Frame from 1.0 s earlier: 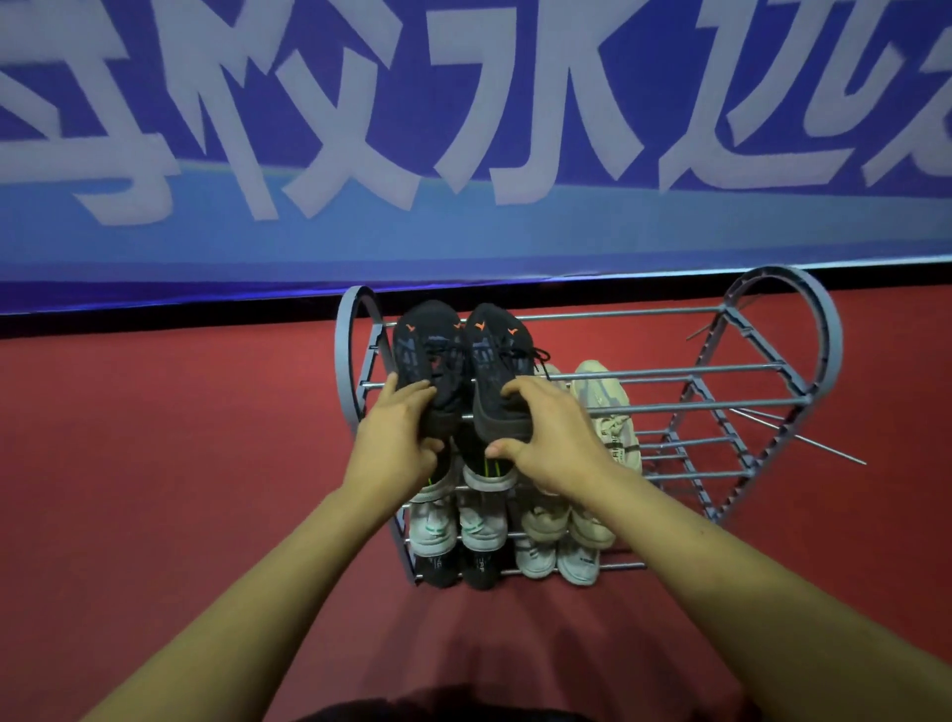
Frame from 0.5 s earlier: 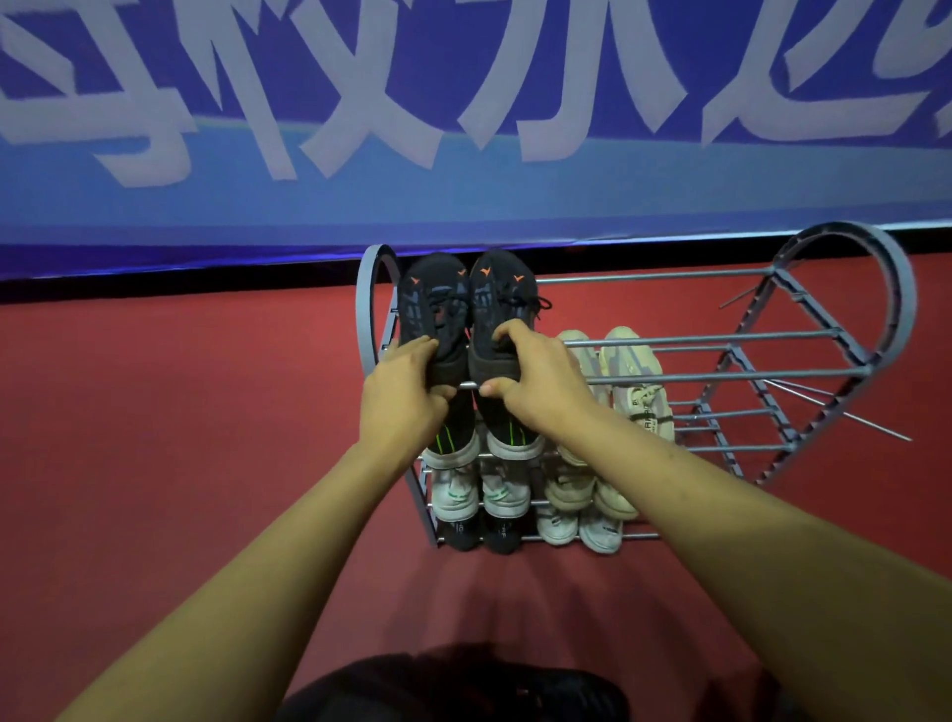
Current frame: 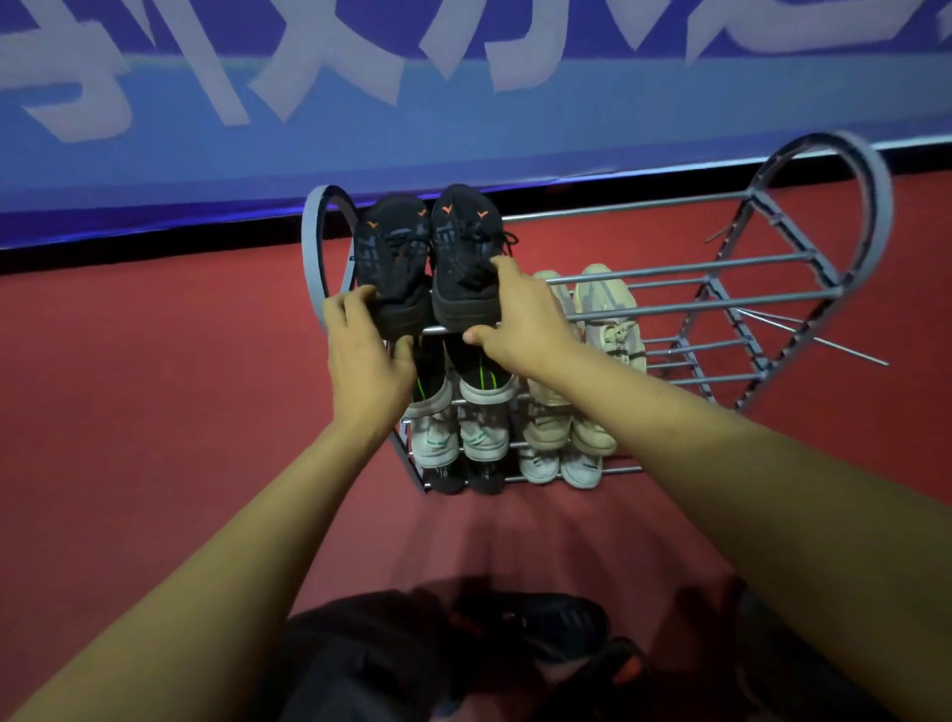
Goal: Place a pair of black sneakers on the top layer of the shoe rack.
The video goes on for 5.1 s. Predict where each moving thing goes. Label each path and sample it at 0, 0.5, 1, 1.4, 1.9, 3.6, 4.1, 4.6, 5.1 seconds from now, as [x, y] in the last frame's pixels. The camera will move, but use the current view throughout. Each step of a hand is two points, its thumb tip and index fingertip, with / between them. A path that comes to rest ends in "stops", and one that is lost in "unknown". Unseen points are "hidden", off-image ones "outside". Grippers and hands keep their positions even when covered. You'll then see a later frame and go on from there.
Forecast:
black sneaker with red heel tab: [538, 625] [538, 625] [533, 627] [544, 586] [665, 590] [708, 561] [695, 579] [788, 294] [707, 248]
black sneaker with red heel tab: [592, 685] [592, 685] [592, 685] [592, 685] [592, 685] [577, 682] [627, 640] [691, 323] [647, 252]
left hand: [402, 340]/[375, 294] [547, 580]/[532, 547] [550, 697]/[518, 625] [529, 585]/[527, 569] [650, 537]/[648, 531] [586, 700]/[566, 703] [579, 624]/[572, 630] [637, 308]/[645, 318] [688, 334]/[625, 245]
right hand: [464, 336]/[495, 267] [726, 611]/[727, 589] [678, 593]/[687, 578] [673, 572]/[678, 553] [677, 596]/[668, 592] [713, 581]/[700, 572] [710, 612]/[692, 579] [798, 330]/[784, 299] [678, 330]/[705, 261]

